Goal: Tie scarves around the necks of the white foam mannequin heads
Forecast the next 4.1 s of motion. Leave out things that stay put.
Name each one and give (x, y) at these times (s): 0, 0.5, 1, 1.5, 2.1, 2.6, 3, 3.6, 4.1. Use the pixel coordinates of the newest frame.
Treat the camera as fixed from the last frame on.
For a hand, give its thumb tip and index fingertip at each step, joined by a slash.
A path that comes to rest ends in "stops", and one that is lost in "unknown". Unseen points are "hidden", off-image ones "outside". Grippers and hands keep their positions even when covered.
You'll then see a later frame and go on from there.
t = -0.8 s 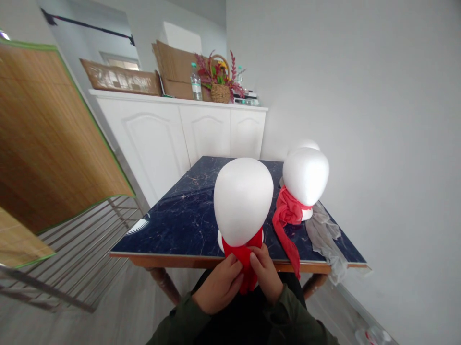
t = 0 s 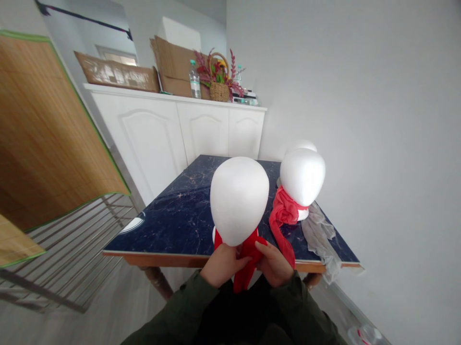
white foam mannequin head: (240, 201) (240, 201) (240, 201) (240, 201) (240, 201) (240, 201) (240, 201) (339, 218) (343, 212)
dark red scarf: (247, 255) (243, 257) (233, 254) (223, 263) (238, 259) (241, 258) (244, 255) (313, 271) (317, 257)
left hand: (250, 257)/(247, 250) (244, 247)/(249, 244) unknown
right hand: (256, 242)/(247, 240) (250, 248)/(252, 246) (254, 242)/(259, 243) (253, 239)/(258, 239) (238, 276)/(236, 256) (279, 269)/(280, 261) (270, 242)/(265, 225) (324, 249)/(319, 244) (331, 247)/(329, 236)

